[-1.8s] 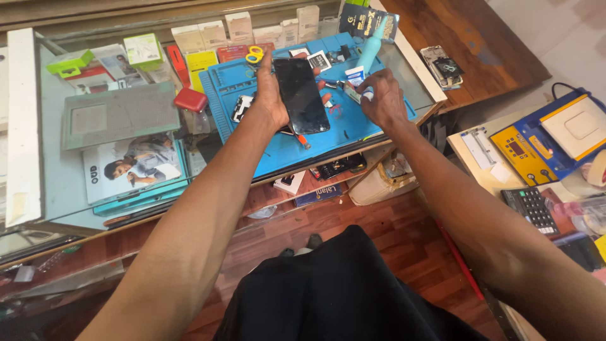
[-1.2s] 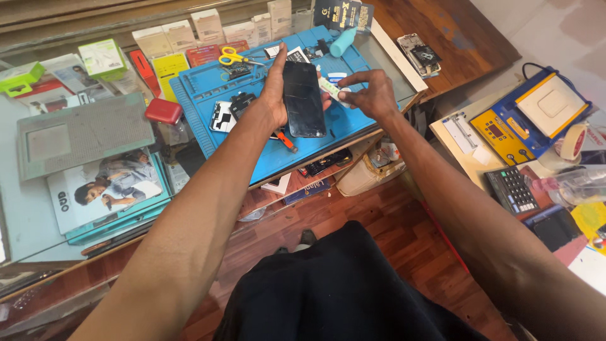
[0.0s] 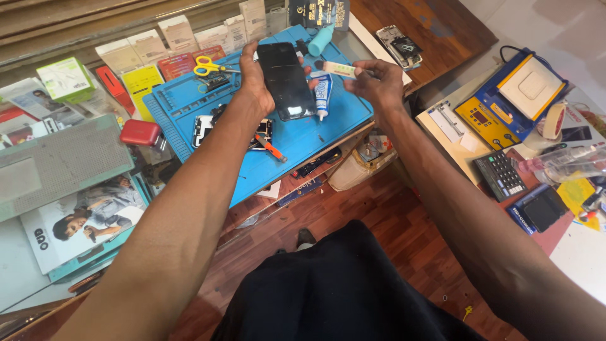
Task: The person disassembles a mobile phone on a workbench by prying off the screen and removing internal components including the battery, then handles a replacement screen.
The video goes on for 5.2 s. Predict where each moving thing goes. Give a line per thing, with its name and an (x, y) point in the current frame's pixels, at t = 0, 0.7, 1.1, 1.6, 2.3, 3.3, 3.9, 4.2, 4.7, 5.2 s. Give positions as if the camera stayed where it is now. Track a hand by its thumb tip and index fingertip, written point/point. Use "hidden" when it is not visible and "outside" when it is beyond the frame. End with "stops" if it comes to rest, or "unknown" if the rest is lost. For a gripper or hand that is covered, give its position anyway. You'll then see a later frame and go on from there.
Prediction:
black smartphone: (286, 81) (249, 76) (246, 70) (244, 67) (245, 82) (251, 76) (259, 47) (274, 64) (272, 63) (263, 66)
flat metal pry tool with green lettering: (337, 69) (286, 51) (287, 35) (294, 23) (297, 44) (296, 44) (305, 11) outside outside outside
left hand: (252, 38)/(293, 48) (198, 43)/(250, 46) (192, 43)/(245, 33) (189, 46)/(238, 32) (191, 63)/(234, 43) (194, 56)/(240, 43) (204, 52)/(255, 58) (219, 20)/(263, 62) (251, 28)/(287, 54) (239, 33)/(275, 48)
right hand: (356, 69)/(355, 68) (309, 27)/(303, 39) (280, 40)/(281, 35) (277, 35)/(276, 32) (278, 64)/(277, 51) (276, 62)/(277, 51) (283, 22)/(287, 17) (272, 24)/(269, 6) outside (284, 12)/outside

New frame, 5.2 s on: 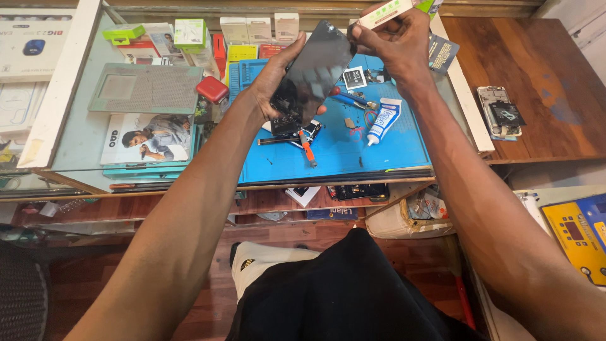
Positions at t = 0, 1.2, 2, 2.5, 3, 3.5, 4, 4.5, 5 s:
black smartphone: (312, 73) (306, 50) (309, 58) (312, 63) (315, 56) (320, 55) (312, 62) (317, 63) (319, 61)
flat metal pry tool with green lettering: (384, 13) (375, 34) (370, 46) (365, 57) (376, 55) (385, 56) (372, 55) (377, 51) (373, 46)
left hand: (298, 34)/(334, 62) (280, 26)/(314, 36) (303, 28)/(322, 37) (303, 39)/(323, 44) (300, 30)/(330, 37) (287, 20)/(339, 23) (280, 30)/(325, 23) (296, 31)/(317, 35) (332, 42)/(329, 36)
right hand: (354, 30)/(363, 16) (341, 42)/(350, 28) (335, 52)/(350, 47) (336, 52)/(349, 57) (341, 51)/(357, 47) (352, 53)/(360, 46) (347, 55)/(344, 51) (345, 55)/(352, 46) (343, 54)/(346, 44)

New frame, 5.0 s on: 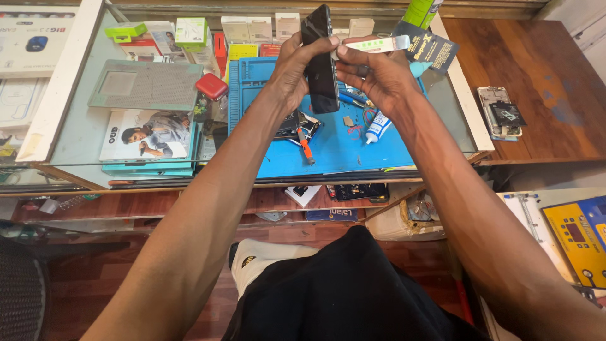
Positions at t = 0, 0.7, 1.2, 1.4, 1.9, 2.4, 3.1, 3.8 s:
flat metal pry tool with green lettering: (373, 45) (370, 54) (377, 47) (376, 45) (378, 46) (378, 53) (378, 58) (374, 63)
left hand: (332, 41)/(330, 36) (336, 37)/(313, 27) (332, 35)/(317, 30) (331, 39)/(325, 33) (327, 44)/(322, 35) (333, 48)/(328, 46) (335, 38)/(327, 36) (342, 39)/(303, 28)
right hand: (344, 53)/(346, 43) (341, 52)/(353, 53) (341, 53)/(352, 44) (340, 51)/(351, 44) (338, 54)/(351, 44) (342, 58)/(353, 48) stops

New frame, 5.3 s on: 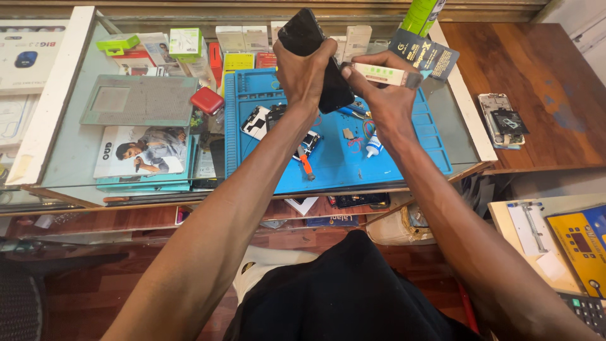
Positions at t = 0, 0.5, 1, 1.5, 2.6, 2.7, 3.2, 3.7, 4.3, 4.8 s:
black smartphone: (317, 62) (315, 63) (307, 61) (300, 66) (312, 64) (311, 64) (307, 52) (305, 61) (306, 64) (306, 67)
flat metal pry tool with green lettering: (382, 75) (370, 88) (363, 66) (359, 52) (371, 51) (371, 51) (373, 56) (368, 53) (366, 57) (358, 67)
left hand: (334, 43)/(299, 34) (334, 46)/(292, 42) (325, 42)/(280, 43) (315, 50)/(279, 47) (321, 53)/(309, 39) (322, 49)/(314, 37) (319, 37)/(288, 29) (321, 42)/(283, 39) (321, 42)/(281, 43) (325, 46)/(276, 49)
right hand: (346, 71)/(355, 65) (344, 73)/(352, 73) (332, 63)/(343, 60) (323, 69)/(330, 60) (335, 59)/(336, 55) (334, 60)/(337, 56) (338, 56)/(346, 45) (335, 61)/(351, 48) (335, 64)/(353, 49) (334, 64)/(346, 67)

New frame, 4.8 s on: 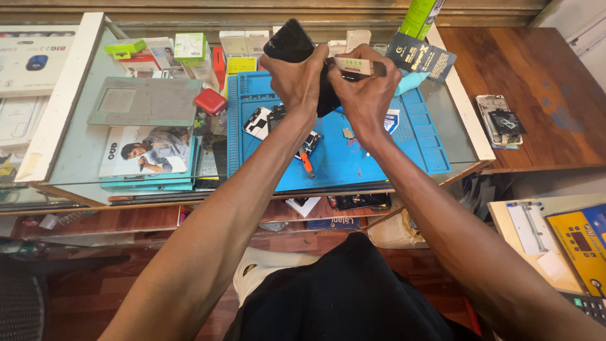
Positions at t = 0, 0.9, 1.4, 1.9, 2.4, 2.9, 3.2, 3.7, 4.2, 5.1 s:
black smartphone: (306, 67) (313, 52) (299, 50) (300, 53) (293, 52) (290, 54) (289, 56) (284, 62) (283, 61) (329, 74)
flat metal pry tool with green lettering: (356, 66) (372, 35) (363, 57) (356, 67) (356, 70) (357, 77) (355, 80) (353, 86) (349, 88) (367, 39)
left hand: (324, 47)/(277, 51) (298, 14)/(331, 21) (282, 7)/(307, 8) (293, 3)/(312, 22) (291, 2)/(300, 17) (289, 7)/(297, 18) (283, 5)/(287, 26) (255, 26)/(279, 27) (249, 26)/(282, 30) (344, 100)/(326, 51)
right hand: (333, 64)/(344, 67) (344, 49)/(343, 47) (339, 68)/(334, 64) (339, 77)/(336, 72) (340, 77)/(337, 73) (338, 82)/(334, 78) (341, 81)/(337, 78) (334, 86)/(332, 85) (333, 89)/(332, 86) (343, 64)/(346, 64)

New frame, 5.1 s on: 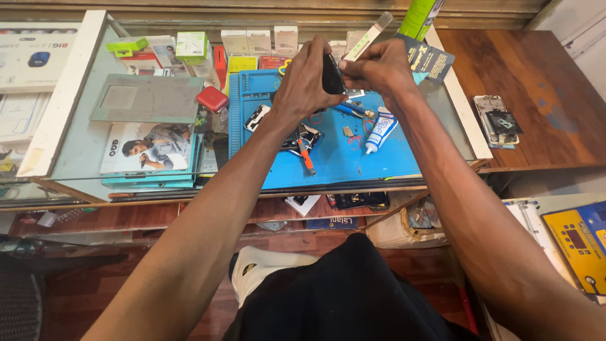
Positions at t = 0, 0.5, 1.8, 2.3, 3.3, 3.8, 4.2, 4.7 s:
black smartphone: (329, 74) (331, 76) (329, 72) (341, 54) (359, 72) (358, 76) (349, 77) (340, 74)
flat metal pry tool with green lettering: (366, 40) (364, 36) (372, 48) (359, 91) (357, 116) stops
dark Super-X printed card: (425, 59) (425, 59) (425, 59) (425, 59) (443, 32) (400, 39) (384, 78) hidden
left hand: (344, 100)/(327, 52) (345, 100)/(330, 52) (345, 81)/(332, 59) (357, 69)/(338, 43) (368, 92)/(358, 60) (370, 98)/(356, 63) (363, 95)/(346, 62) (352, 93)/(336, 62)
right hand: (343, 65)/(346, 65) (341, 65)/(341, 62) (344, 62)/(344, 56) (360, 107)/(366, 103) (446, 49)/(468, 32) (384, 64)/(406, 34) (378, 87)/(367, 78) (365, 58)/(366, 61)

